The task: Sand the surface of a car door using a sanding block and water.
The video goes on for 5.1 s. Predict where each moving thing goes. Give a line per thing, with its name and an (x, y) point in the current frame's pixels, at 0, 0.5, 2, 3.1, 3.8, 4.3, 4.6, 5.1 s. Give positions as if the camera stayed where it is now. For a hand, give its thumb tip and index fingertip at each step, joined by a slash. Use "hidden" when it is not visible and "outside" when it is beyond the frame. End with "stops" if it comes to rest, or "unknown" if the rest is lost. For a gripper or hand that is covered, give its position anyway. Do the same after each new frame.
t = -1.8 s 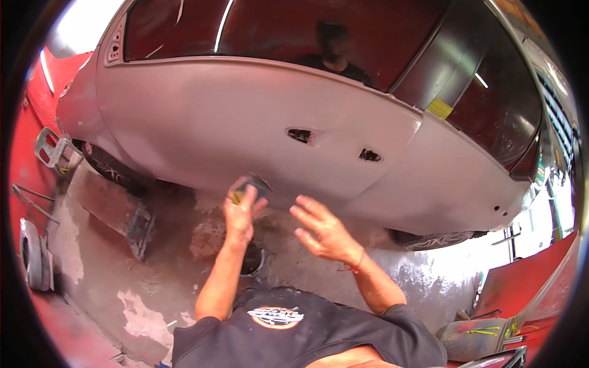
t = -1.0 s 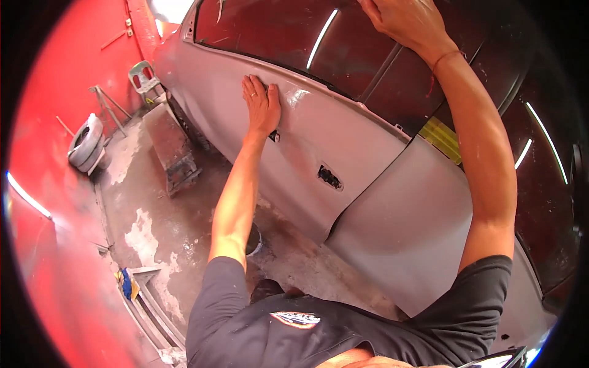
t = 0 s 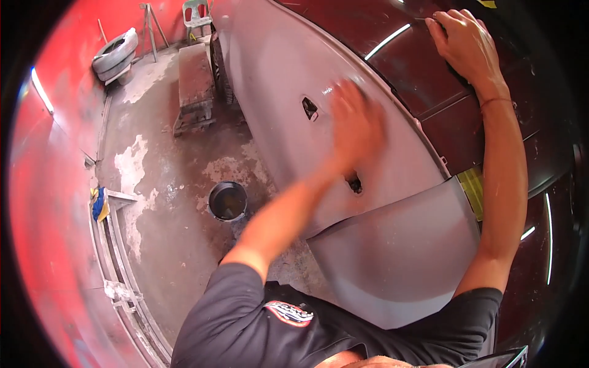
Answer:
sanding block wrapped in dark gray sandpaper: (354, 99) (311, 56) (282, 45) hidden (311, 44) (334, 63) (348, 77) (372, 145)
left hand: (379, 109)/(353, 85) (330, 58)/(307, 49) (293, 41)/(281, 39) (373, 98)/(356, 72) (329, 48)/(312, 34) (391, 113)/(370, 82) (373, 96)/(349, 70) (372, 140)/(351, 112)
right hand: (430, 21)/(439, 19) (416, 13)/(430, 20) (425, 0)/(433, 14) (415, 24)/(429, 25) (400, 12)/(412, 7) (408, 12)/(423, 11) (404, 13)/(418, 6) (408, 18)/(423, 5)

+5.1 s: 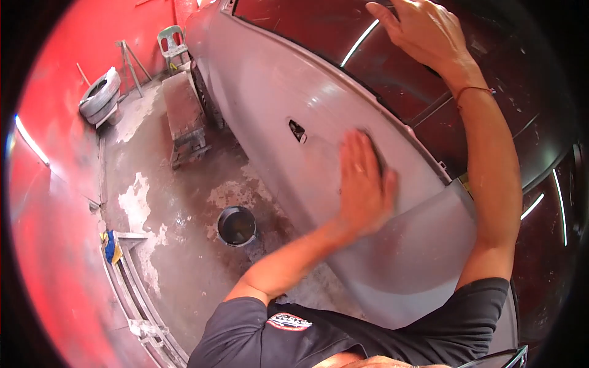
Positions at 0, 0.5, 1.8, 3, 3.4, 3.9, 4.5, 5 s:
sanding block wrapped in dark gray sandpaper: (366, 155) (313, 107) (376, 151) (276, 73) (277, 65) (358, 130) (362, 215) (346, 122)
left hand: (365, 149)/(338, 123) (334, 112)/(303, 97) (393, 176)/(378, 135) (287, 64)/(270, 58) (288, 56)/(273, 48) (368, 158)/(362, 116) (371, 239)/(379, 204) (356, 146)/(350, 105)
right hand: (381, 10)/outside (373, 5)/outside (379, 7)/outside (363, 17)/outside (365, 11)/outside (372, 11)/outside outside outside

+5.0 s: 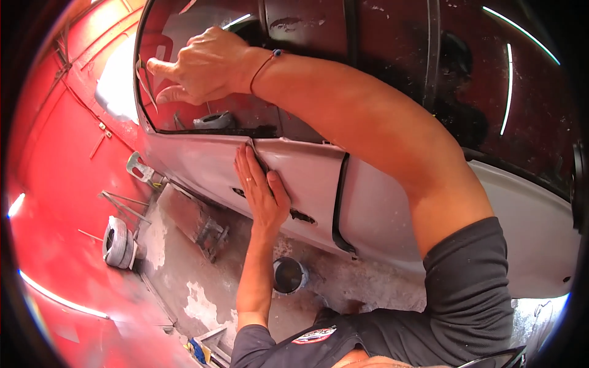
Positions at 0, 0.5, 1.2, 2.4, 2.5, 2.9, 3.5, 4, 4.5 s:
sanding block wrapped in dark gray sandpaper: (257, 166) (301, 166) (239, 159) (317, 212) (313, 214) (322, 219) (240, 276) (248, 262) (279, 288)
left hand: (278, 175)/(250, 151) (319, 182)/(301, 146) (238, 160)/(226, 141) (348, 223)/(326, 195) (341, 229)/(319, 203) (350, 246)/(335, 217) (233, 274)/(238, 271) (243, 260)/(246, 258) (192, 166)/(181, 154)
right hand: (160, 102)/(160, 65) (162, 100)/(160, 65) (177, 83)/(174, 50) (176, 89)/(169, 58) (173, 85)/(176, 59) (174, 79)/(162, 49) (228, 265)/(237, 247) (246, 262)/(254, 262) (281, 283)/(283, 282)

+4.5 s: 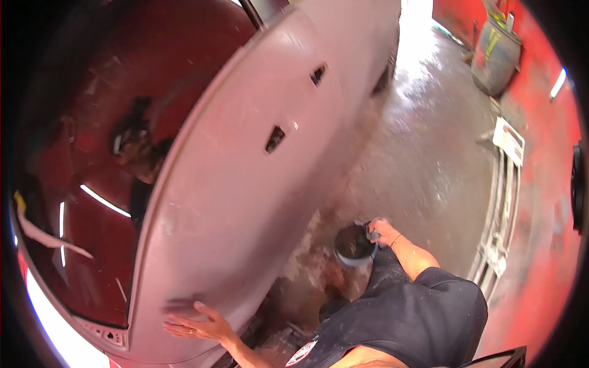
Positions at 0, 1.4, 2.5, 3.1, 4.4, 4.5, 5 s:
sanding block wrapped in dark gray sandpaper: (372, 232) (285, 66) (245, 82) (195, 174) (278, 53) (261, 72) (172, 230)
left hand: (195, 302)/(170, 309) (202, 305)/(173, 313) (182, 326)/(156, 333) (176, 329)/(156, 334) (228, 133)/(207, 103) (218, 169)/(198, 139) (172, 321)/(150, 325)
right hand: (366, 230)/(364, 229) (270, 78)/(287, 50) (238, 92)/(232, 74) (203, 155)/(191, 137) (286, 41)/(279, 32) (259, 74)/(258, 44) (174, 248)/(161, 225)

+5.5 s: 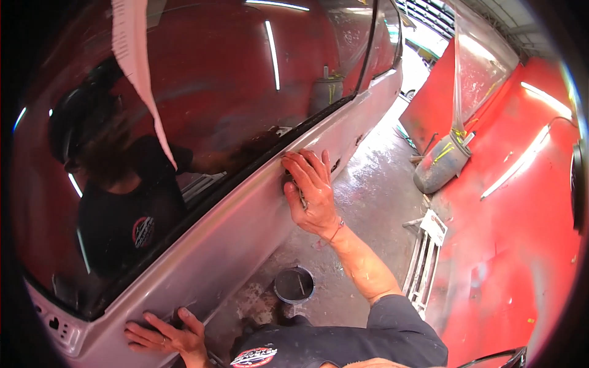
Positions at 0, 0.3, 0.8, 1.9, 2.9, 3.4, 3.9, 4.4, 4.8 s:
sanding block wrapped in dark gray sandpaper: (298, 179) (310, 171) (358, 124) (364, 111) (362, 111) (373, 101) (372, 103) (376, 100) (379, 113)
right hand: (302, 168)/(302, 147) (311, 160)/(312, 144) (348, 124)/(349, 113) (356, 117)/(354, 104) (353, 114)/(351, 103) (366, 101)/(365, 92) (365, 105)/(363, 96) (370, 102)/(367, 94) (382, 114)/(383, 107)

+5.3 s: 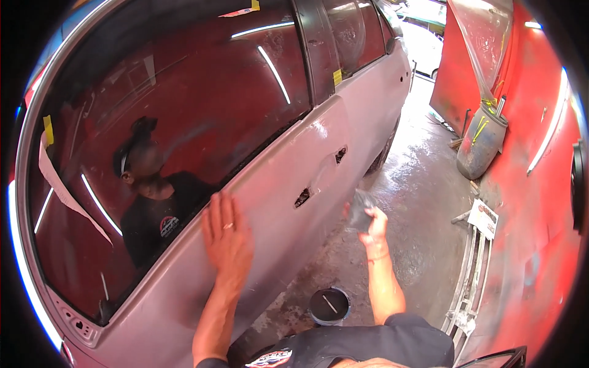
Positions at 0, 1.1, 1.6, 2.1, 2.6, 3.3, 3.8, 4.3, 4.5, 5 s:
sanding block wrapped in dark gray sandpaper: (362, 210) (380, 277) (346, 109) (341, 104) (344, 111) (347, 117) (349, 99) (347, 99) (342, 106) (340, 105)
left hand: (240, 226)/(232, 197) (387, 177)/(392, 161) (184, 314)/(152, 314) (187, 316)/(158, 315) (187, 318)/(165, 316) unknown
right hand: (366, 211)/(359, 195) (381, 262)/(374, 259) (340, 110)/(342, 100) (326, 111)/(326, 105) (338, 118)/(336, 107) (339, 119)/(336, 111) (342, 103)/(340, 97) (340, 100)/(338, 96) (334, 107)/(334, 102) (333, 103)/(331, 99)

